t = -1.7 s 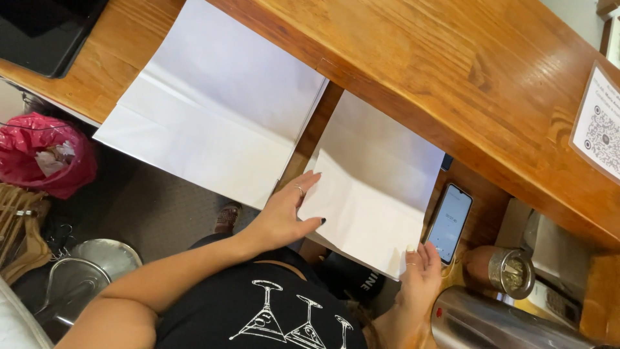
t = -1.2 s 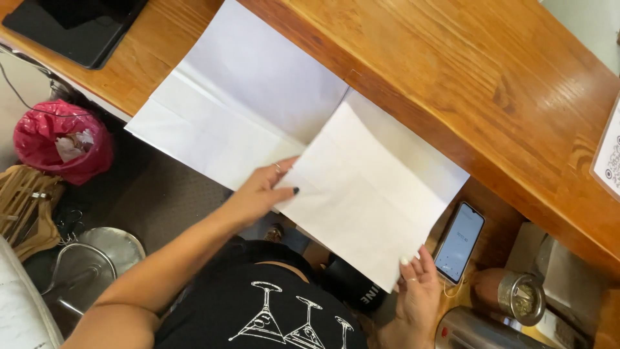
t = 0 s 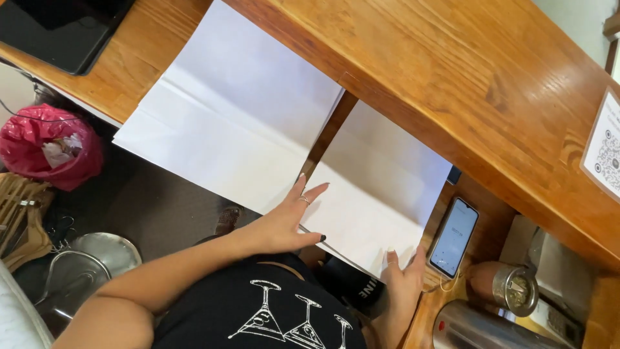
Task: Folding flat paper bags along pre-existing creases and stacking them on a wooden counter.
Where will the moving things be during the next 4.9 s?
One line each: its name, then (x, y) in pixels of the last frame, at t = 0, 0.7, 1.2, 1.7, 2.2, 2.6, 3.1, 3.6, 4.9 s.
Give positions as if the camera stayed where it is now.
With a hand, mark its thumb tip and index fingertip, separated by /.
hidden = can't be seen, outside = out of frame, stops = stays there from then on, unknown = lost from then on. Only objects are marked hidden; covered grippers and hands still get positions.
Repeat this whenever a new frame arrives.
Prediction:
white paper bag: (376, 186) (383, 199) (310, 168) (231, 114) (232, 117) (232, 117) (232, 117) hidden hidden
white paper bag: hidden hidden hidden (377, 193) (378, 188) (379, 194) (347, 194) (237, 104) (229, 112)
left hand: (318, 238)/(324, 186) (328, 212)/(333, 172) (238, 175)/(246, 126) (143, 123)/(109, 82) (316, 252)/(324, 206) (325, 216)/(325, 176) (298, 207)/(310, 178) (139, 127)/(111, 102) (292, 258)/(307, 215)
right hand: (396, 253)/(419, 243) (414, 264)/(426, 257) (370, 224)/(385, 207) (321, 202)/(333, 176) (391, 254)/(418, 249) (404, 265)/(415, 251) (395, 249)/(399, 230) (303, 166)/(317, 143) (395, 247)/(399, 240)

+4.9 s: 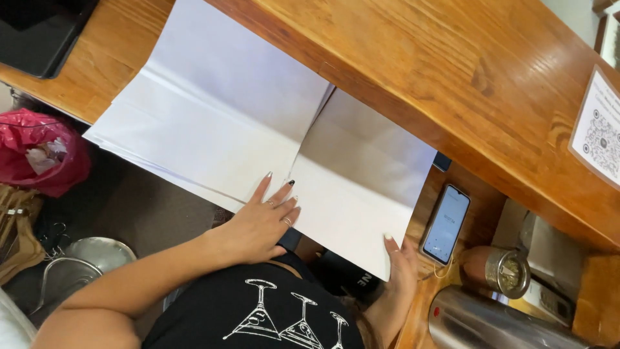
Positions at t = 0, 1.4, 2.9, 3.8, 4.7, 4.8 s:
white paper bag: (211, 109) (211, 109) (211, 109) (211, 109) (362, 184) (362, 184)
white paper bag: (360, 182) (227, 115) (373, 186) (206, 104) stops
stack of white paper bags: hidden (228, 118) (373, 187) hidden hidden hidden
left hand: (285, 253)/(298, 209) (179, 63)/(178, 34) (318, 201)/(315, 164) (112, 119)/(108, 95) (299, 248)/(305, 193) (300, 247)/(306, 197)
right hand: (389, 236)/(392, 229) (307, 159)/(320, 144) (411, 260)/(429, 250) (366, 247)/(380, 218) (383, 256)/(407, 251) (386, 257)/(407, 254)

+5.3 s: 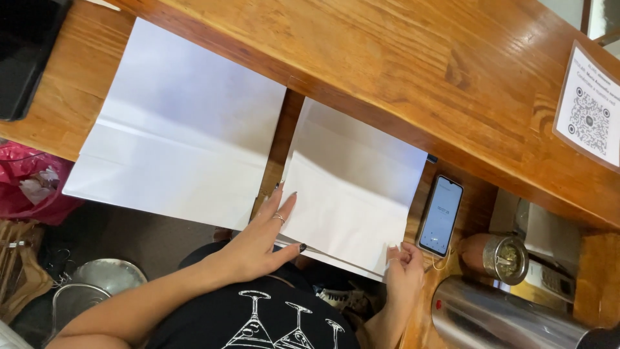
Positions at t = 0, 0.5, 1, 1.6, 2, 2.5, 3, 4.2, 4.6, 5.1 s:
white paper bag: hidden hidden (354, 177) (354, 177) (354, 177) (355, 177) (358, 187) (191, 121) (187, 124) (186, 126)
white paper bag: (351, 186) (318, 182) (182, 119) (186, 122) (187, 127) (183, 126) (183, 126) hidden hidden hidden
left hand: (299, 246)/(292, 194) (237, 194)/(244, 173) (82, 165)/(72, 140) (85, 161)/(76, 136) (78, 169)/(61, 137) (300, 238)/(288, 188) (293, 217)/(296, 181) (155, 161)/(120, 131) (255, 216)/(250, 165) (236, 198)/(258, 181)
right hand: (395, 250)/(402, 246) (366, 231)/(373, 223) (323, 222)/(324, 195) (384, 241)/(390, 226) (389, 238)/(396, 225) (388, 253)/(413, 238) (393, 259)/(414, 249) (391, 251)/(404, 237) (371, 235)/(381, 220) (353, 240)/(368, 220)

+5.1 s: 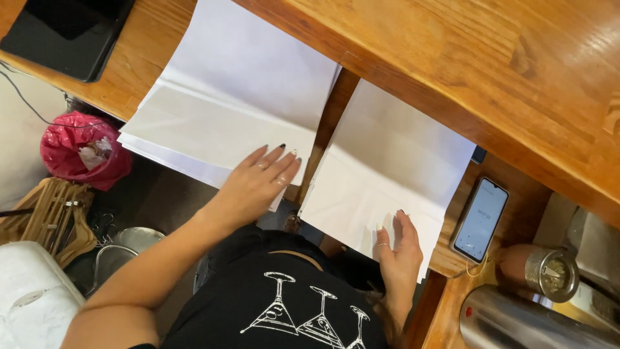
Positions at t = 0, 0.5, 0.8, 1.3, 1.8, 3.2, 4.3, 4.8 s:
white paper bag: (387, 174) (387, 174) (387, 174) (394, 174) (411, 180) (215, 101) (215, 101) hidden
white paper bag: hidden hidden hidden hidden hidden (386, 168) (360, 177) (230, 102)
left hand: (273, 176)/(296, 162) (249, 189)/(275, 188) (257, 204)/(276, 192) (339, 217)/(341, 170) (338, 194)/(339, 161) (267, 157)/(259, 124) (285, 175)/(292, 129) (133, 98)/(137, 75)
right hand: (383, 231)/(400, 214) (401, 239)/(415, 225) (423, 251)/(441, 240) (423, 256)/(431, 239) (443, 258)/(462, 248) (408, 242)/(422, 221) (398, 251)/(413, 228) (278, 190)/(300, 174)

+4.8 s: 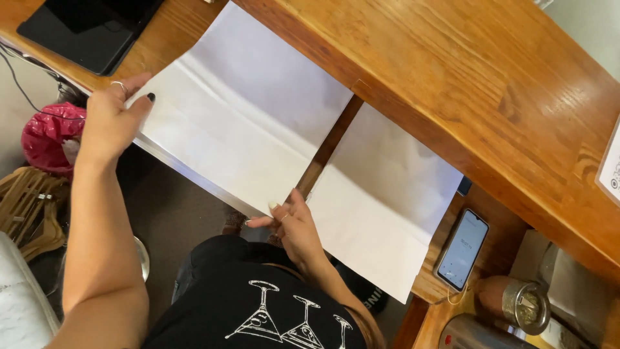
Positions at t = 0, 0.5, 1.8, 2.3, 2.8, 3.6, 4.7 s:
white paper bag: (386, 199) (386, 199) (357, 191) (241, 115) (238, 116) (238, 116) hidden
white paper bag: hidden hidden hidden (380, 197) (380, 197) (384, 199) (247, 117)
left hand: (145, 98)/(151, 77) (264, 164)/(255, 124) (289, 194)/(292, 174) (135, 99)/(138, 86) (200, 126)/(208, 130) (326, 229)/(337, 189) (170, 119)/(151, 90)
right hand: (274, 203)/(295, 190) (359, 236)/(359, 216) (395, 267)/(415, 246) (282, 211)/(298, 177) (360, 243)/(363, 219) (422, 280)/(447, 273) (305, 221)/(319, 184)

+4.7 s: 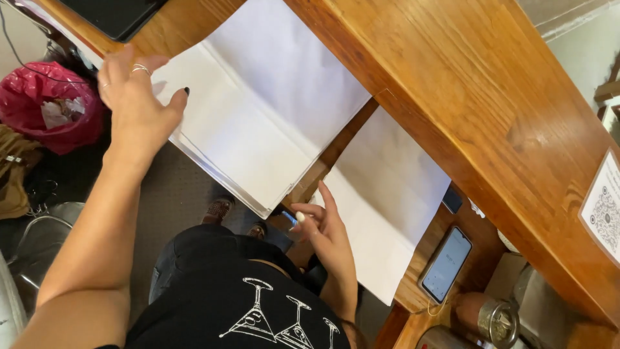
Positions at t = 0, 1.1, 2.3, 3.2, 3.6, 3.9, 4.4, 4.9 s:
white paper bag: (383, 199) (380, 206) (261, 106) (251, 107) hidden hidden hidden hidden
white paper bag: hidden hidden (382, 198) (383, 206) (299, 152) (258, 105) (272, 122) (375, 200)
stack of white paper bags: hidden hidden hidden hidden hidden hidden (272, 125) (373, 203)
left hand: (179, 95)/(164, 62) (319, 221)/(347, 198) (230, 111)/(224, 87) (318, 220)/(347, 201) (232, 111)/(246, 96) (157, 73)/(164, 38) (230, 89)/(237, 45) (342, 176)/(347, 140)
right hand: (305, 217)/(321, 182) (401, 281)/(420, 278) (327, 204)/(322, 213) (392, 267)/(400, 264) (338, 219)/(342, 210) (292, 180)/(296, 193) (324, 193)/(340, 169) (410, 257)/(423, 244)

